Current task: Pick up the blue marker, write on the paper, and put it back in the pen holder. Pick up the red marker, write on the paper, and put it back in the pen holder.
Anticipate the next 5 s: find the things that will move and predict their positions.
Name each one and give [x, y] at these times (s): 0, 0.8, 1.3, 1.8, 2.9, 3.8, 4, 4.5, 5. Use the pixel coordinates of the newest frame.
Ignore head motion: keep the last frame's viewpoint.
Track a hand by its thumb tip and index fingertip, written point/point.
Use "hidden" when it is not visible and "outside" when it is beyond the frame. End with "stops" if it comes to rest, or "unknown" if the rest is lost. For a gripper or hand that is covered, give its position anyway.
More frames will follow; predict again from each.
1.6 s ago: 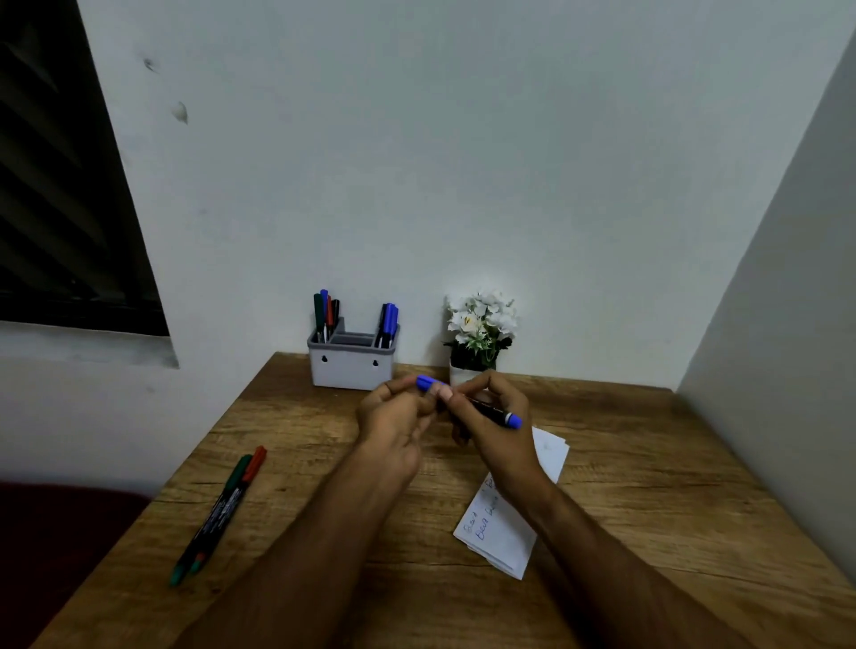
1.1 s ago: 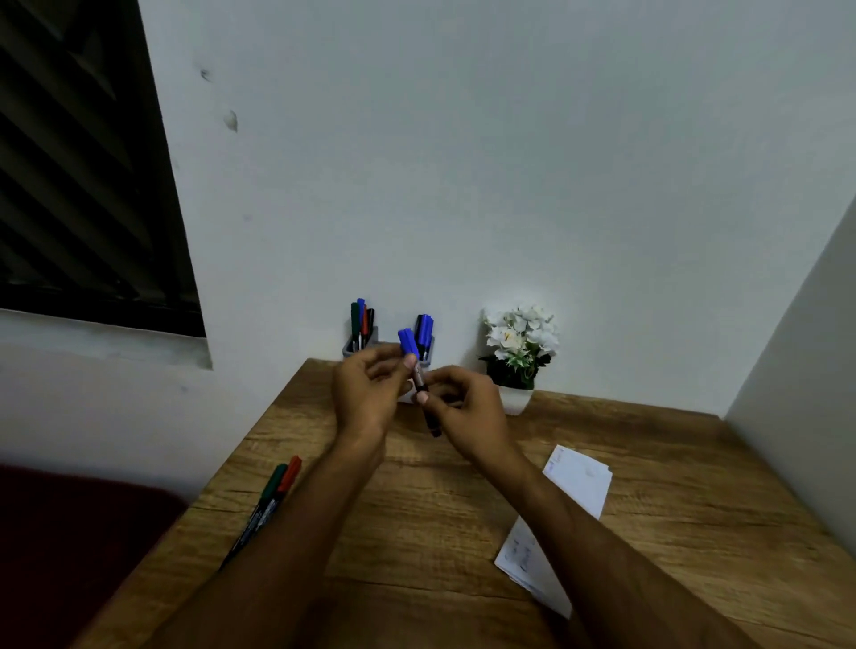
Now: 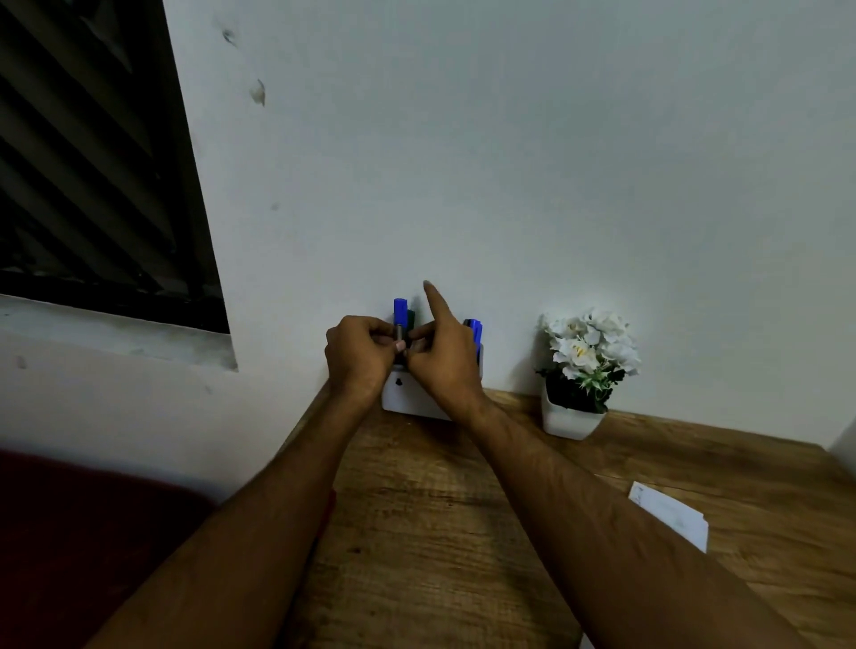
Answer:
red marker: [299, 571] [299, 571] [299, 571] [306, 569] [593, 516] [757, 492] [779, 528] [735, 550] [716, 538]
red marker cap: [324, 514] [324, 514] [324, 514] [339, 515] [539, 455] [524, 504] [521, 515] stops
left hand: [402, 340]/[393, 328] [395, 349]/[379, 333] [369, 465]/[343, 436] [375, 497]/[366, 475] [519, 431]/[544, 438] [574, 502]/[576, 479] [623, 568]/[630, 527] [606, 571]/[620, 526] [607, 572]/[620, 525]
right hand: [411, 350]/[428, 288] [429, 344]/[420, 305] [427, 421]/[418, 406] [450, 467]/[437, 453] [562, 474]/[545, 495] [681, 515]/[666, 486] [698, 503]/[682, 497] [669, 553]/[654, 542] [649, 553]/[643, 549]

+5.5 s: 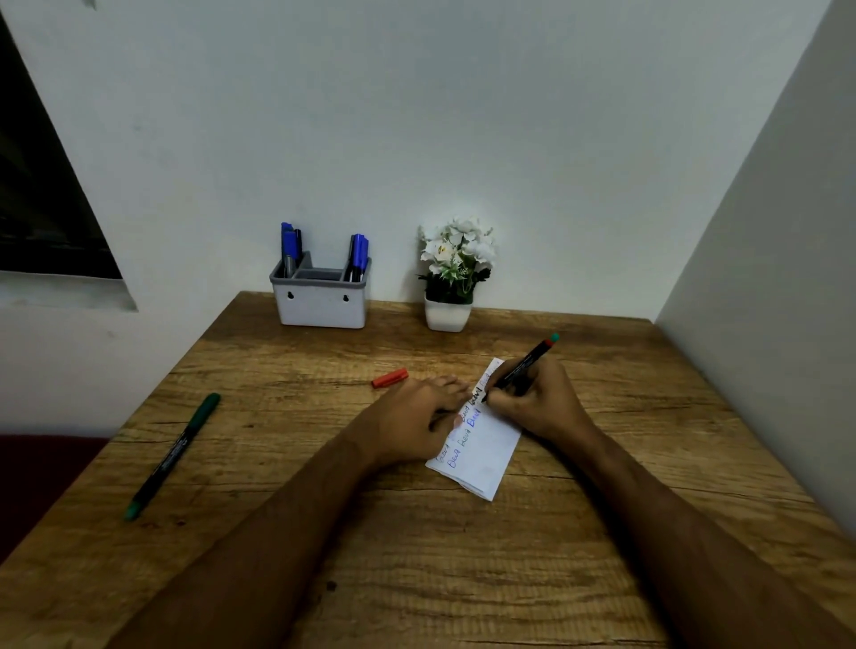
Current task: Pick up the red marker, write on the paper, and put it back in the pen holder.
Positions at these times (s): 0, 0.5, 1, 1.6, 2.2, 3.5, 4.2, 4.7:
red marker: [520, 367] [523, 365] [527, 361] [525, 362] [548, 346] [517, 362] [496, 355] [392, 335]
red marker cap: [389, 379] [389, 379] [389, 379] [389, 379] [389, 379] [433, 354] [440, 352] [369, 300]
left hand: [458, 417]/[474, 383] [457, 415]/[473, 384] [457, 417]/[471, 386] [456, 416]/[472, 385] [465, 405]/[472, 383] [429, 361]/[431, 351] [439, 364]/[436, 343] [365, 295]/[357, 273]
right hand: [490, 394]/[484, 394] [490, 391]/[484, 390] [495, 384]/[492, 385] [492, 384]/[488, 386] [512, 358]/[508, 370] [484, 352]/[479, 353] [456, 348]/[468, 358] [396, 334]/[390, 316]

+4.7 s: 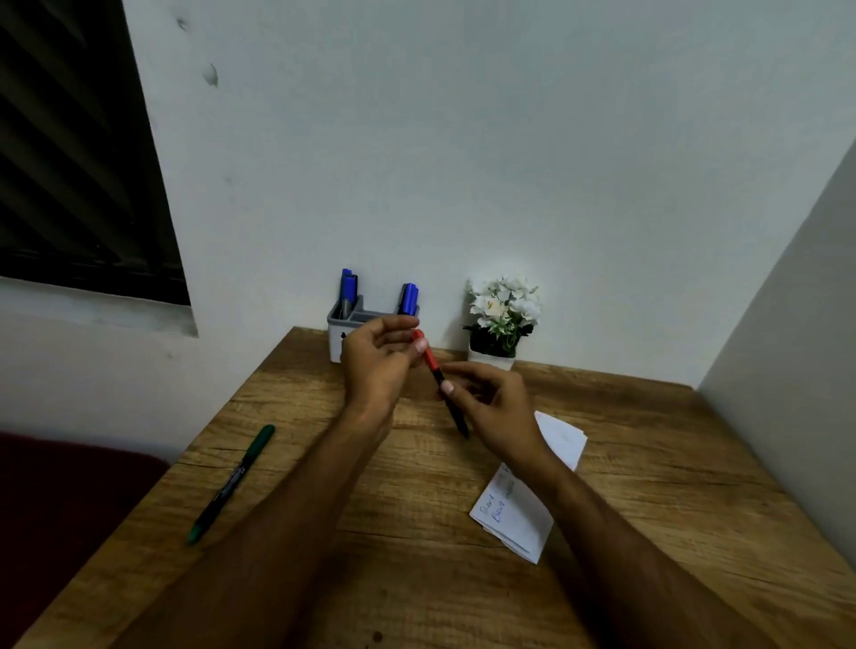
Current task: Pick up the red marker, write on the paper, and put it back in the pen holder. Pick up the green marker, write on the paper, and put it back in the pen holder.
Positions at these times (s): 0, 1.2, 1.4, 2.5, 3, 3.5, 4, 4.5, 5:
red marker: [443, 384] [377, 305] [386, 309] [393, 316] stops
red marker cap: [425, 349] [379, 292] [390, 296] [398, 309] stops
green marker: [231, 483] hidden hidden hidden [368, 444] [449, 426] [514, 426] [600, 377] [604, 420]
green marker cap: [259, 443] hidden hidden hidden [359, 399] [425, 389] [424, 397] [424, 405] [423, 413]
left hand: [421, 344]/[415, 323] [367, 293]/[362, 285] [364, 303]/[359, 296] [269, 421]/[273, 408] [357, 391]/[360, 382] [418, 378]/[429, 379] [434, 386]/[420, 391] [465, 399]/[463, 389] [514, 453]/[524, 419]
right hand: [446, 383]/[441, 365] [376, 304]/[381, 302] [384, 306]/[388, 294] [375, 395]/[377, 372] [376, 402]/[375, 410] [432, 406]/[437, 432] [500, 409]/[493, 424] [568, 396]/[559, 377] [567, 427]/[561, 418]

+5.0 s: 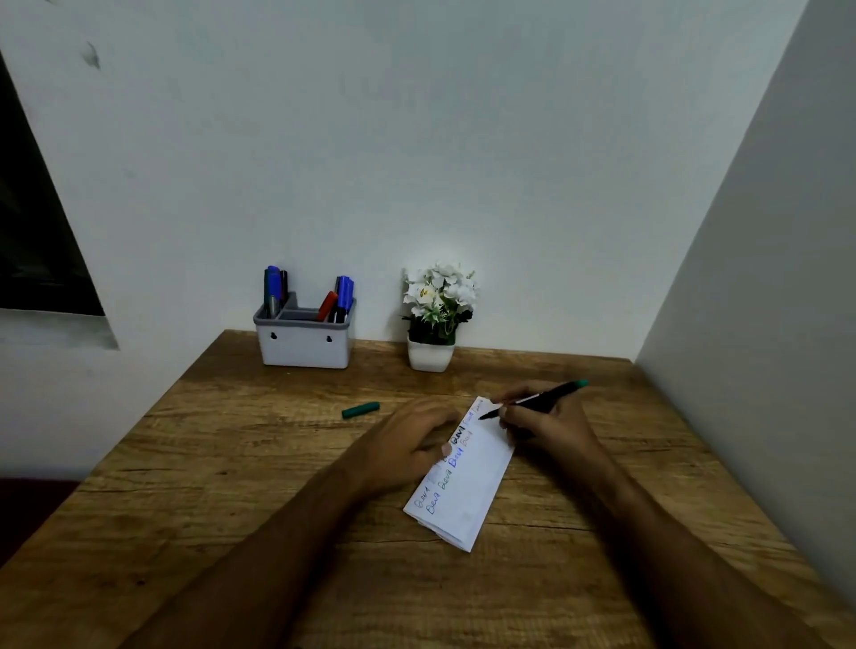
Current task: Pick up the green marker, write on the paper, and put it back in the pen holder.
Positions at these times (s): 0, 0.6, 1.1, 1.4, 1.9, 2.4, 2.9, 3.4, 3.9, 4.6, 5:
green marker: [534, 400] [511, 398] [508, 400] [512, 398] [512, 394] [515, 394] [514, 394] [526, 388] [540, 378] [426, 418] [411, 443]
green marker cap: [360, 409] [360, 409] [360, 409] [360, 409] [360, 409] [360, 409] [360, 409] [360, 409] [360, 409] [368, 398] [373, 391]
left hand: [452, 442]/[463, 406] [452, 446]/[465, 410] [451, 447]/[466, 411] [451, 448]/[466, 413] [453, 448]/[466, 413] [452, 447]/[465, 412] [452, 448]/[466, 411] [448, 447]/[465, 411] [448, 447]/[463, 412] [360, 405]/[369, 412] [366, 384]/[369, 376]
right hand: [503, 411]/[497, 402] [483, 421]/[479, 418] [481, 420]/[475, 420] [485, 416]/[482, 420] [486, 413]/[482, 417] [486, 412]/[483, 416] [488, 412]/[482, 414] [502, 405]/[494, 407] [509, 382]/[502, 388] [447, 421]/[404, 372] [405, 417]/[383, 402]

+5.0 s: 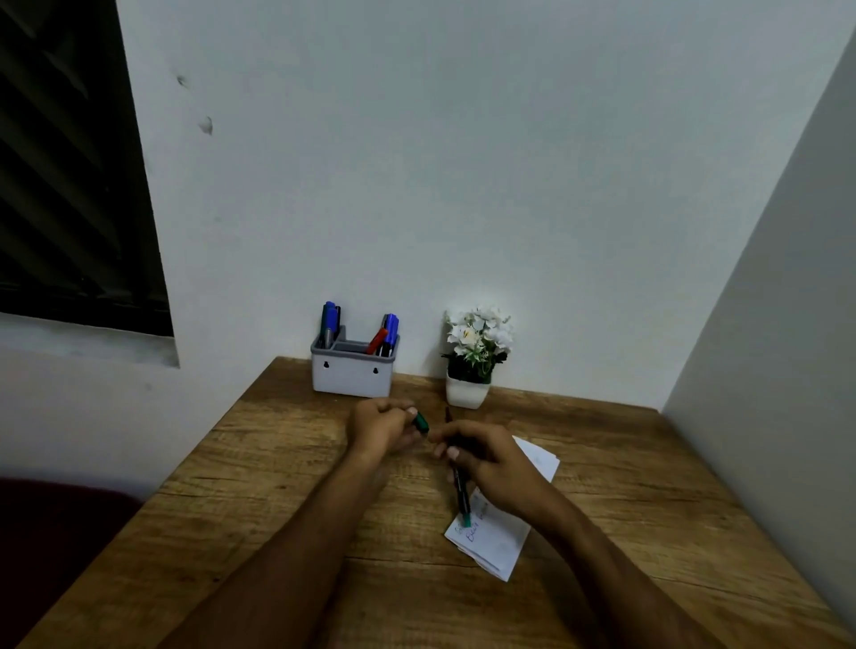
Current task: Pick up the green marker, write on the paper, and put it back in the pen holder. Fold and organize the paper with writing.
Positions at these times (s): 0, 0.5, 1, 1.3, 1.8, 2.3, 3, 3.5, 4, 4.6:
green marker: [457, 471] [457, 466] [452, 459] [457, 447] [429, 407] [404, 315] [385, 331] stops
green marker cap: [419, 422] [418, 412] [418, 413] [436, 420] [433, 372] [415, 292] [386, 318] stops
folded white paper with writing: [499, 515] [499, 515] [499, 515] [499, 515] [499, 515] [499, 515] [499, 515] [499, 515] [502, 509] [474, 486]
left hand: [412, 415]/[415, 407] [407, 409]/[412, 400] [406, 413]/[410, 402] [426, 418]/[427, 408] [424, 377]/[416, 351] [384, 351]/[389, 328] [381, 348]/[379, 328] [388, 368]/[390, 345] [513, 531]/[488, 495] [437, 481]/[433, 449]
right hand: [449, 447]/[431, 431] [445, 453]/[450, 432] [443, 449]/[452, 428] [446, 440]/[466, 416] [416, 393]/[426, 378] [405, 307]/[414, 288] [398, 340]/[396, 307] [431, 383]/[421, 371] [520, 461]/[508, 465] [531, 482]/[535, 477]

